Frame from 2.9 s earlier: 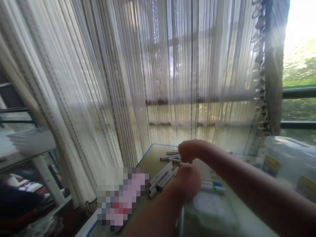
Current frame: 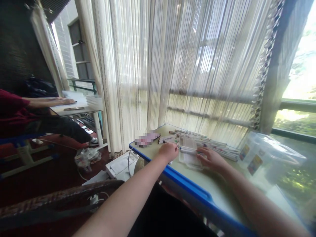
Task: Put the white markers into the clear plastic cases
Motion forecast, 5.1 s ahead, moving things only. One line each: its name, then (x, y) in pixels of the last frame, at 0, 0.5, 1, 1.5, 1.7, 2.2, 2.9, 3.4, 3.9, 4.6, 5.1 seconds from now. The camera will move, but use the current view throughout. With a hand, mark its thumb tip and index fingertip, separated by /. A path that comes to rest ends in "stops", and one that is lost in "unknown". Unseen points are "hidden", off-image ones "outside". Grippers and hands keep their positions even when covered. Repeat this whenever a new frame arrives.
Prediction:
right hand: (197, 155)/(195, 152) (196, 155)/(195, 150) (206, 154)/(212, 161) (202, 152)/(205, 154) (201, 150)/(204, 155) (205, 161)/(211, 155) (201, 165)/(205, 161) (206, 169)/(207, 160) (208, 169)/(207, 160) (207, 169)/(207, 159) (206, 167)/(205, 159)

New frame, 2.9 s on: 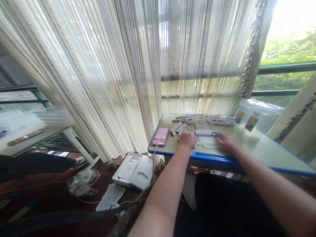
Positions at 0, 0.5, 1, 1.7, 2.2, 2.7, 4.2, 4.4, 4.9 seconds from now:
left hand: (194, 136)/(191, 136) (195, 134)/(192, 135) (194, 134)/(191, 136) (194, 135)/(191, 136) (193, 135)/(191, 135) (193, 134)/(191, 135) (195, 130)/(200, 126) (198, 132)/(203, 128) (201, 132)/(204, 129)
right hand: (215, 138)/(214, 134) (220, 139)/(216, 133) (221, 139)/(216, 132) (220, 139)/(216, 132) (219, 138)/(215, 132) (222, 137)/(216, 131) (217, 135)/(216, 129) (214, 134)/(212, 128) (220, 132)/(217, 132)

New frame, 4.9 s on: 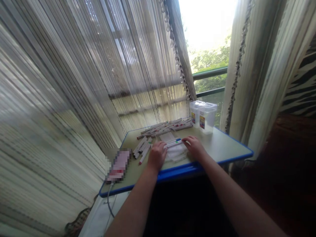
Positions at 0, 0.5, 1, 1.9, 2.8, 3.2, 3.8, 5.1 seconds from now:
left hand: (166, 149)/(167, 144) (163, 149)/(165, 148) (166, 148)/(166, 148) (166, 138)/(165, 139) (168, 140)/(167, 140) stops
right hand: (183, 142)/(181, 142) (185, 143)/(181, 143) (183, 145)/(180, 145) (176, 139)/(173, 140) (180, 141)/(178, 143) (180, 141)/(177, 143) (180, 141)/(178, 143) (180, 137)/(181, 139)

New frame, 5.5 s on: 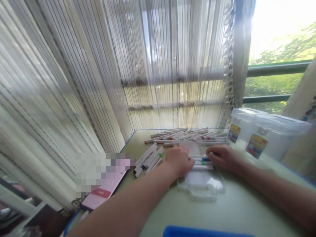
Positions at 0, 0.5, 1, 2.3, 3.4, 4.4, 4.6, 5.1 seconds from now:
left hand: (191, 158)/(185, 155) (186, 154)/(183, 155) (187, 154)/(184, 155) stops
right hand: (208, 152)/(208, 157) (200, 144)/(205, 153) (202, 150)/(210, 154) (206, 145)/(211, 151) stops

